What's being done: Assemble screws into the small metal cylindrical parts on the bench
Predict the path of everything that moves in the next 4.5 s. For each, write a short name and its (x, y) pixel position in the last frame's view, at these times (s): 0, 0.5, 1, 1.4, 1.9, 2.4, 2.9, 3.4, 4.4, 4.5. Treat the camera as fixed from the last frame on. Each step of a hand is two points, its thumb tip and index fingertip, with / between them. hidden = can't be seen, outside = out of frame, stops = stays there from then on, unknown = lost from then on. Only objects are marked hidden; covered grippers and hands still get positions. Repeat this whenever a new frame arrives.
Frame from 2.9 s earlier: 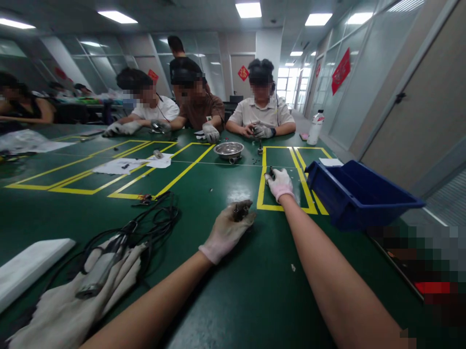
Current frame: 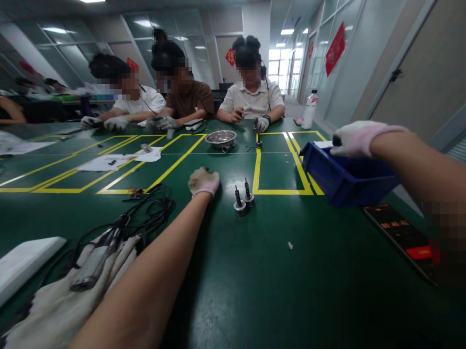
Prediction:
metal cylindrical part with shaft: (248, 197) (248, 197) (248, 197) (248, 197) (248, 197) (252, 198) (264, 217) (265, 213) (251, 219) (253, 221)
metal cylindrical part with shaft: (240, 205) (240, 205) (240, 205) (240, 205) (240, 205) (239, 197) (237, 211) (175, 200) (180, 218) (180, 218)
metal cylindrical part with shaft: (225, 149) (225, 149) (222, 148) (220, 163) (214, 196) (233, 197) (231, 209) (170, 194) (174, 208) (174, 208)
left hand: (218, 172)/(209, 171) (233, 156)/(226, 146) (231, 151)/(223, 148) (224, 163)/(218, 157) (214, 191)/(217, 192) (248, 204)/(244, 194) (250, 223)/(250, 217) (189, 191)/(172, 186) (252, 199)/(259, 212) (255, 202)/(262, 214)
right hand: (327, 143)/(335, 142) (277, 228)/(270, 217) (274, 219)/(270, 215) (275, 224)/(272, 216) (254, 225)/(266, 196) (243, 216)/(251, 201) (261, 237)/(264, 223) (259, 232)/(270, 218) (295, 201)/(292, 182) (314, 188)/(313, 164)

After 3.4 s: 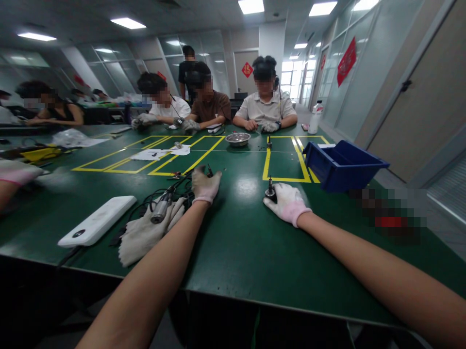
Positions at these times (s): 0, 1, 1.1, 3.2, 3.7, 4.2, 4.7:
metal cylindrical part with shaft: (270, 191) (260, 193) (261, 194) (268, 185) stops
metal cylindrical part with shaft: (209, 174) (212, 185) stops
left hand: (218, 170)/(206, 166) (262, 173)/(266, 186) (263, 174)/(268, 188) (275, 186)/(276, 189) (275, 190)/(277, 193) stops
right hand: (265, 198)/(274, 193) (290, 174)/(289, 162) (302, 165)/(303, 150) (328, 160)/(342, 170) (332, 165)/(343, 171) (330, 164)/(336, 171) (337, 130)/(340, 126)

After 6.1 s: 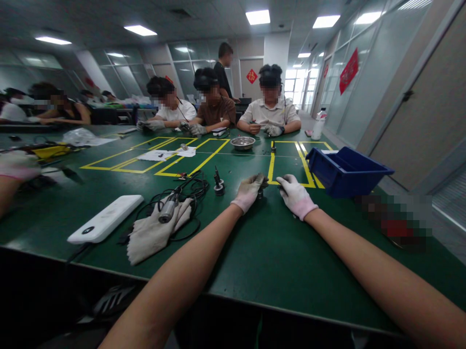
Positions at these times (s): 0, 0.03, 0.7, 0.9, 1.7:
metal cylindrical part with shaft: (261, 189) (261, 189) (262, 192) (264, 192) (275, 192)
left hand: (262, 173)/(266, 177) (264, 174)/(268, 179) (267, 177)/(270, 176) (266, 176)/(271, 179) (281, 193)/(279, 195)

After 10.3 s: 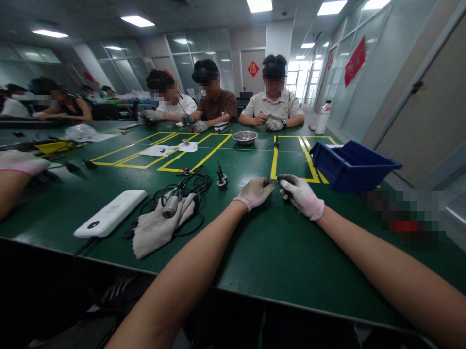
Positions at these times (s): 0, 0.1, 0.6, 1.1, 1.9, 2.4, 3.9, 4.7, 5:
metal cylindrical part with shaft: (266, 184) (266, 184) (271, 188) (272, 187) (278, 187) (266, 183) (272, 186) stops
left hand: (276, 184)/(271, 190) (275, 182)/(271, 190) (277, 188)/(273, 194) (276, 189)/(274, 192) (284, 191)/(280, 194) (272, 184)/(267, 188) (280, 186)/(271, 190) (278, 184)/(270, 184) (276, 184)/(268, 185)
right hand: (281, 182)/(278, 179) (281, 182)/(279, 178) (282, 180)/(282, 170) (278, 185)/(277, 180) (288, 180)/(286, 173) (292, 175)/(291, 170) (286, 177)/(281, 176) (291, 177)/(286, 175) (300, 169)/(285, 175)

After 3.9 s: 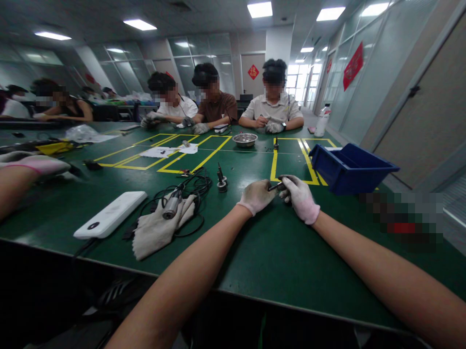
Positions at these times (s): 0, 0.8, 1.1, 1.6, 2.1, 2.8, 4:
left hand: (279, 188)/(271, 192) (278, 186)/(270, 186) (276, 186)/(268, 187) (276, 186)/(267, 187) (276, 186)/(269, 187) (275, 188)/(271, 190) (278, 193)/(275, 177)
right hand: (285, 179)/(281, 178) (291, 179)/(286, 177) (300, 171)/(285, 177) (297, 174)/(288, 177) (289, 175)/(281, 178) (283, 182)/(275, 180) (279, 185)/(278, 186)

